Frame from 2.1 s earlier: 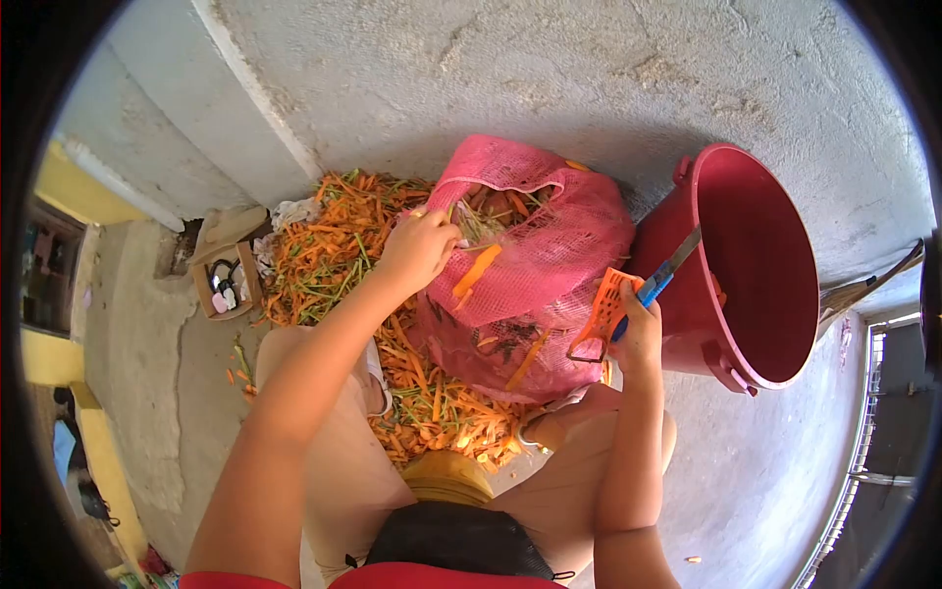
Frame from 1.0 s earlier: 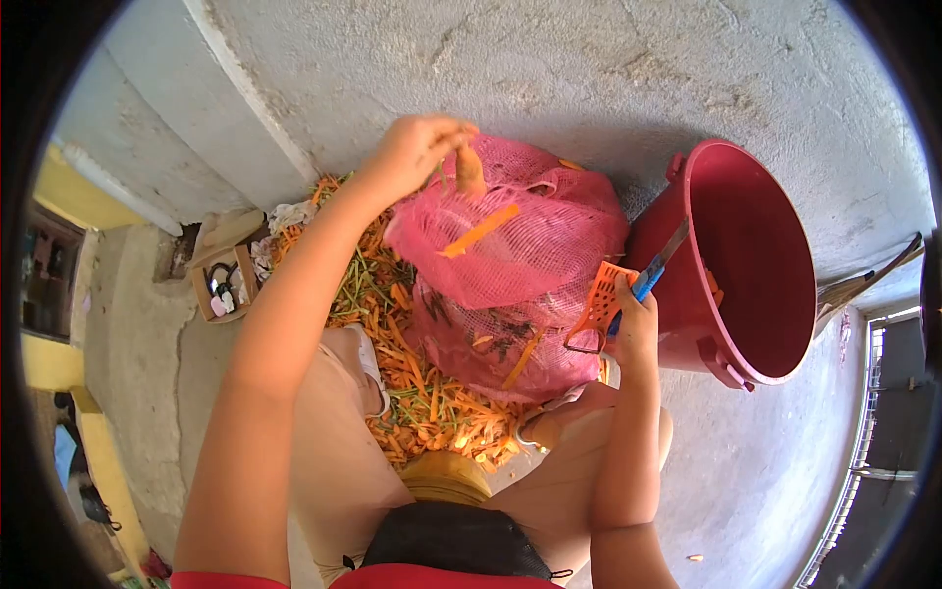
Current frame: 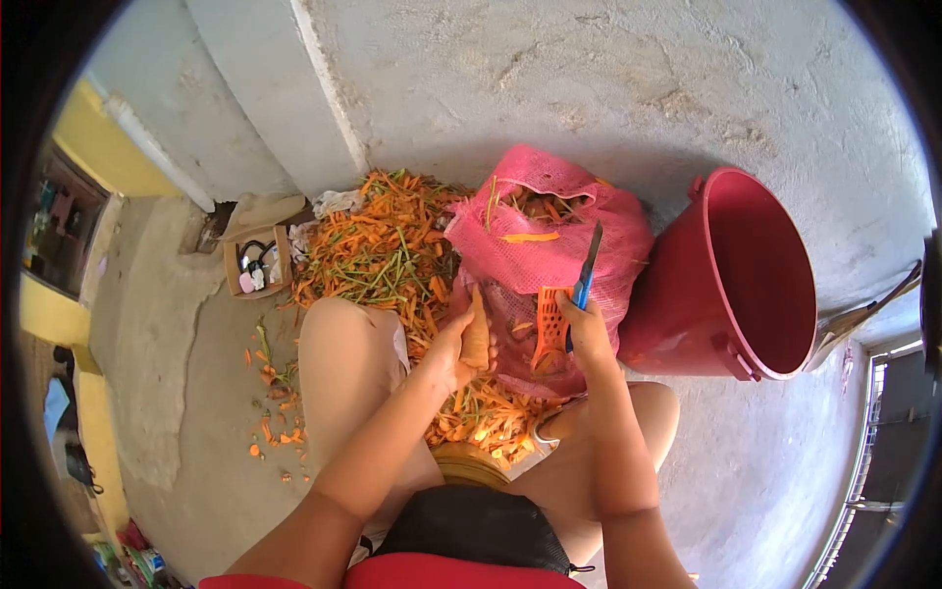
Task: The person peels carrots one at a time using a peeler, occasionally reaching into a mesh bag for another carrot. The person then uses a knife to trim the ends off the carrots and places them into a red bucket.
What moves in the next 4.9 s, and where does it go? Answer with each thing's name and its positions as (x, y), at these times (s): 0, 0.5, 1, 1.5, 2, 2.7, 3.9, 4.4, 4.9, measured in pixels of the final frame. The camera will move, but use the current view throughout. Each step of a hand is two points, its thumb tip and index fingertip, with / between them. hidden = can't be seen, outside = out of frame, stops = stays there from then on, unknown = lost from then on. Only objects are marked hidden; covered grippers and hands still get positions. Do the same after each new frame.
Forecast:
orange plastic peeler: (551, 327) (524, 333) (484, 345) (504, 333) (497, 332) (580, 301) (492, 337) (487, 339) (526, 316)
blue-handled knife: (584, 278) (575, 280) (544, 297) (557, 289) (557, 292) (635, 268) (553, 284) (532, 293) (586, 283)
tapered carrot: (475, 336) (480, 357) (473, 378) (482, 374) (479, 373) (488, 376) (481, 350) (479, 370) (484, 355)
left hand: (470, 316)/(486, 327) (472, 328)/(493, 342) (472, 335)/(494, 347) (483, 343)/(503, 357) (483, 337)/(504, 355) (485, 350)/(507, 369) (468, 329)/(491, 339) (482, 333)/(502, 345) (479, 328)/(498, 348)
right hand: (560, 294)/(560, 307) (543, 291)/(544, 312) (500, 306)/(510, 329) (529, 298)/(537, 306) (515, 298)/(518, 304) (613, 274)/(614, 280) (516, 298)/(516, 308) (507, 304)/(512, 319) (551, 283)/(545, 284)

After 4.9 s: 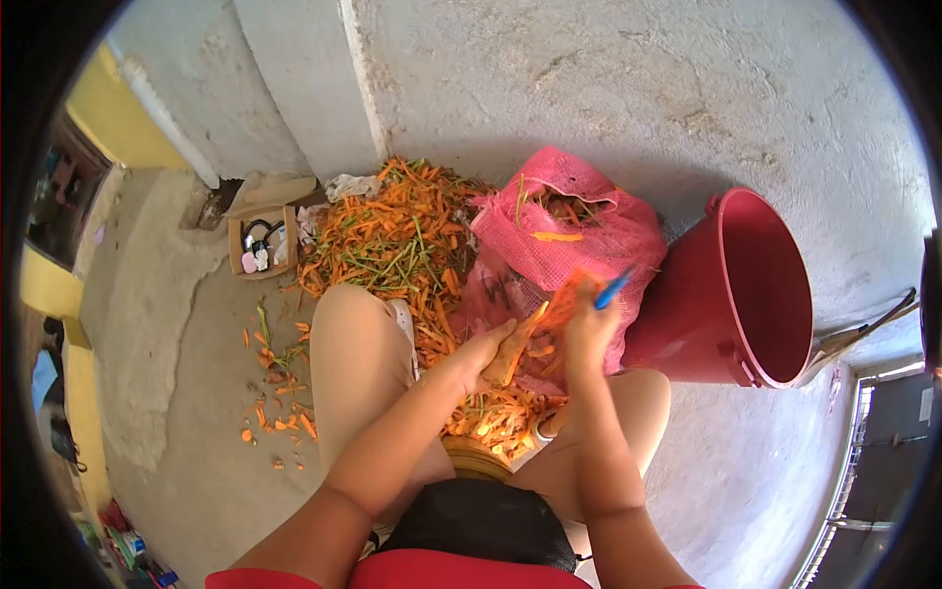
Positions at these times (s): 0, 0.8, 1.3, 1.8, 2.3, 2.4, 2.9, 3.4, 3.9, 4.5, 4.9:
orange plastic peeler: (561, 311) (572, 307) (517, 333) (522, 328) (517, 331) (516, 331) (555, 311) (540, 319) (536, 317) (519, 332) (597, 292)
blue-handled knife: (620, 283) (632, 284) (568, 290) (577, 283) (562, 284) (559, 287) (614, 281) (590, 285) (596, 287) (565, 294) (650, 276)
tapered carrot: (514, 348) (512, 344) (504, 362) (507, 355) (507, 360) (504, 361) (511, 352) (511, 365) (504, 357) (504, 365) (514, 354)
right hand: (587, 280)/(581, 281) (598, 280)/(595, 280) (539, 302)/(540, 303) (543, 295)/(544, 311) (538, 296)/(540, 310) (540, 297)/(544, 311) (580, 284)/(574, 287) (567, 287)/(570, 297) (560, 294)/(554, 292) (545, 299)/(547, 306) (621, 275)/(616, 282)

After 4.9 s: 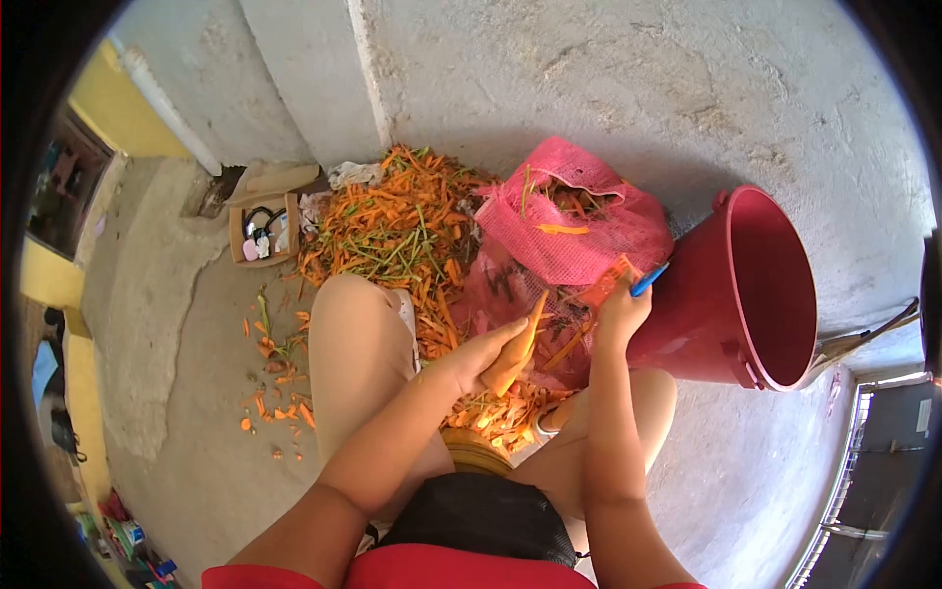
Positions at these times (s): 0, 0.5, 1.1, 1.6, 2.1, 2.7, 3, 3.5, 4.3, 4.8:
orange plastic peeler: (603, 287) (522, 331) (576, 299) (524, 324) (579, 296) (524, 327) (562, 308) (554, 317) (574, 305) (578, 297)
blue-handled knife: (658, 272) (572, 298) (638, 277) (572, 292) (643, 277) (577, 295) (616, 283) (617, 295) (634, 286) (632, 276)
left hand: (520, 318)/(531, 346) (514, 308)/(537, 326) (522, 320)/(533, 347) (515, 314)/(535, 340) (521, 321)/(531, 352) (518, 321)/(535, 334) (526, 333)/(539, 357) (521, 319)/(540, 342) (512, 317)/(530, 338) (526, 332)/(534, 363)
right hand: (628, 270)/(622, 278) (546, 302)/(545, 300) (604, 275)/(598, 280) (556, 295)/(558, 302) (609, 273)/(601, 278) (548, 300)/(546, 299) (594, 284)/(600, 289) (579, 292)/(576, 292) (602, 283)/(594, 284) (610, 274)/(609, 283)

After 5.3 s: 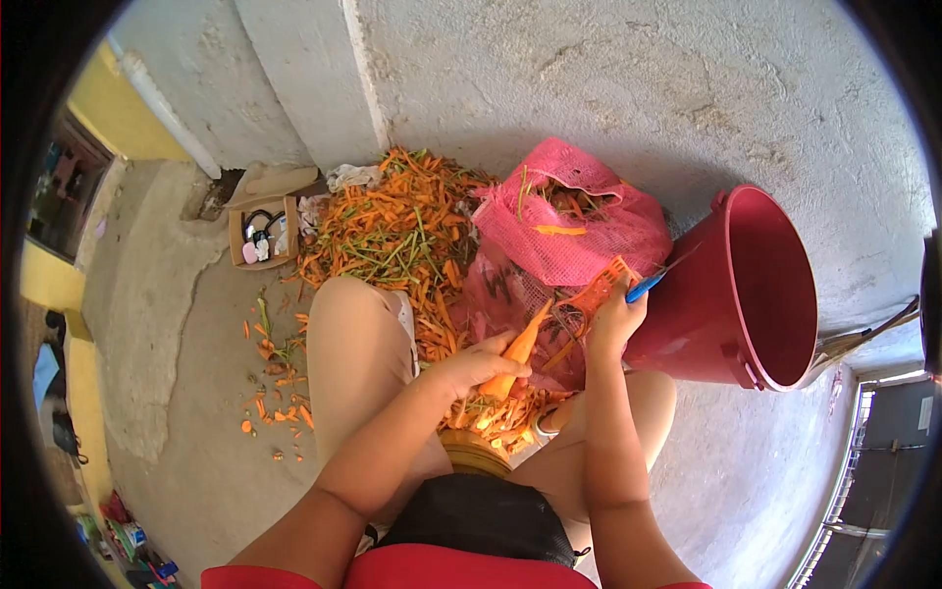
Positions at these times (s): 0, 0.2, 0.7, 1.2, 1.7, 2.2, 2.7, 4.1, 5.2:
orange plastic peeler: (595, 294) (570, 304) (629, 287) (603, 294) (580, 300) (620, 284) (556, 353) (525, 356) (521, 362)
blue-handled knife: (653, 280) (628, 285) (687, 282) (665, 291) (637, 291) (674, 276) (551, 311) (532, 315) (526, 326)
tapered carrot: (515, 355) (517, 363) (520, 355) (515, 360) (510, 368) (507, 363) (490, 319) (496, 324) (488, 304)
left hand: (532, 361)/(535, 349) (533, 376)/(540, 354) (534, 374)/(540, 354) (530, 349)/(531, 346) (536, 365)/(536, 362) (533, 366)/(536, 362) (502, 329)/(486, 325) (502, 339)/(502, 322) (492, 309)/(486, 295)
right hand: (625, 274)/(617, 283) (601, 277)/(598, 286) (660, 273)/(654, 274) (638, 278)/(634, 275) (607, 282)/(604, 285) (650, 268)/(646, 273) (560, 332)/(563, 326) (536, 337)/(537, 327) (532, 348)/(534, 342)

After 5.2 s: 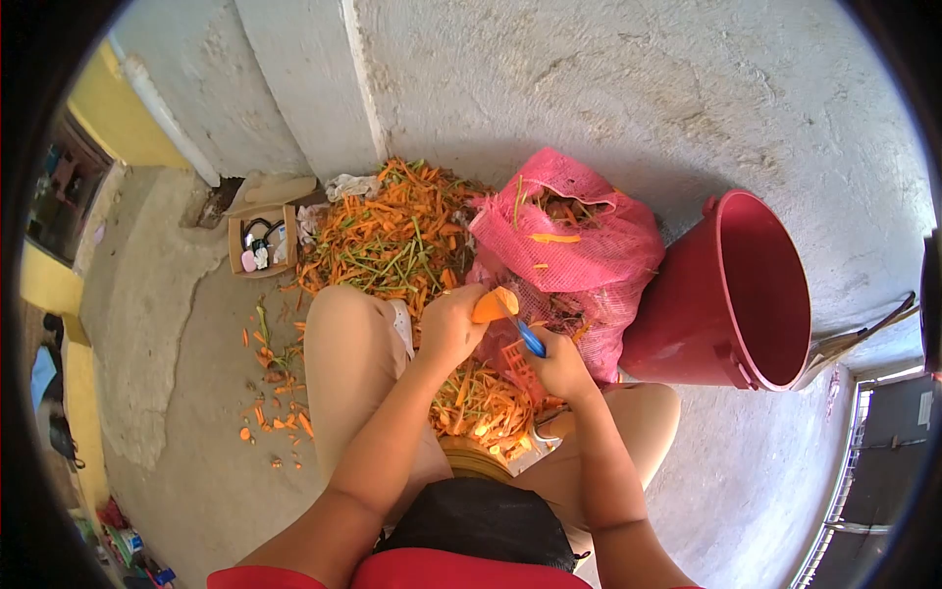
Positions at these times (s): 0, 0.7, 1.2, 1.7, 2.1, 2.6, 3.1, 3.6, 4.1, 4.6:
orange plastic peeler: (518, 365) hidden hidden hidden (606, 367) (620, 355) (619, 345) stops
blue-handled knife: (523, 330) (512, 360) (507, 373) (555, 341) (598, 310) (607, 310) (607, 305) stops
tapered carrot: (486, 309) (518, 361) (508, 334) hidden hidden hidden hidden hidden hidden hidden
left hand: (490, 314)/(484, 300) (533, 378)/(530, 360) (508, 348)/(508, 335) (738, 321)/(758, 302) (582, 248)/(573, 220) (553, 199)/(553, 193) (537, 187)/(535, 174) (546, 196)/(543, 179) (549, 190)/(546, 183) (544, 181)/(552, 170)
right hand: (529, 351)/(531, 346) (529, 357)/(531, 357) (515, 382)/(516, 384) (516, 381)/(519, 379) (608, 341)/(609, 342) (614, 333)/(611, 335) (616, 324)/(618, 326) (619, 321)/(615, 319) stops

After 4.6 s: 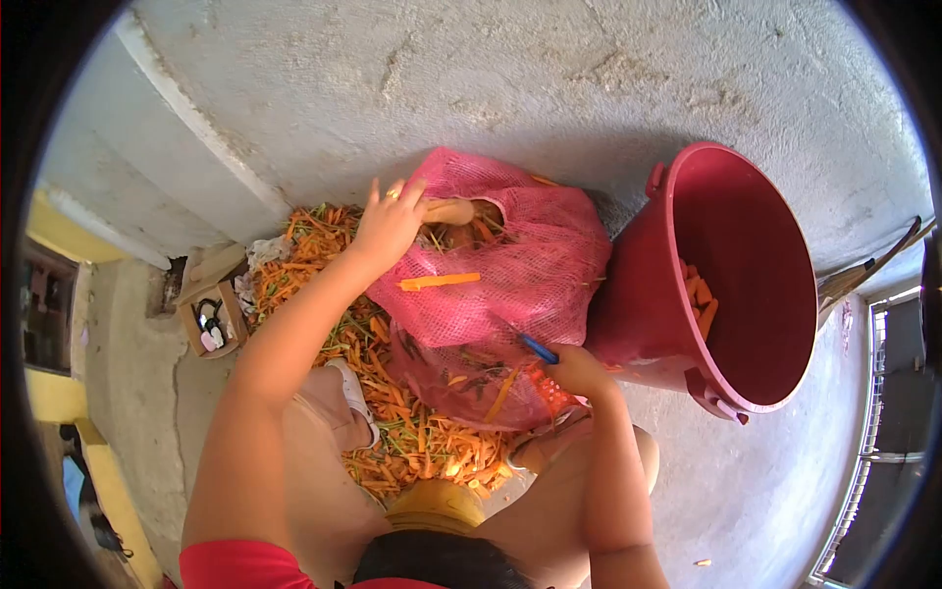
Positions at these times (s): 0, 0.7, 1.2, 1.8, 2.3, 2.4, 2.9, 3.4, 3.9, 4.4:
orange plastic peeler: (551, 392) (551, 413) (450, 520) (398, 508) (380, 499) (382, 494) (415, 454) (447, 444) (391, 477) (509, 395)
blue-handled knife: (527, 342) (528, 342) (487, 455) (415, 464) (391, 450) (398, 448) (441, 413) (509, 411) (435, 445) (578, 364)
large carrot with green stem: (442, 212) (340, 402) (354, 494) (306, 432) (323, 433) (332, 441) (349, 433) (395, 461) (400, 478) (393, 466)
left hand: (413, 217)/(421, 198) (292, 422)/(284, 386) (324, 499)/(308, 458) (277, 416)/(284, 417) (297, 420)/(302, 419) (303, 427)/(308, 426) (318, 407)/(336, 416) (381, 442)/(407, 449) (396, 447)/(417, 458) (381, 456)/(407, 457)
right hand: (543, 365)/(543, 356) (525, 379)/(524, 381) (448, 480)/(440, 470) (398, 482)/(398, 484) (377, 470)/(384, 487) (383, 468)/(385, 480) (423, 429)/(423, 444) (462, 414)/(463, 427) (401, 448)/(417, 466) (535, 369)/(537, 378)

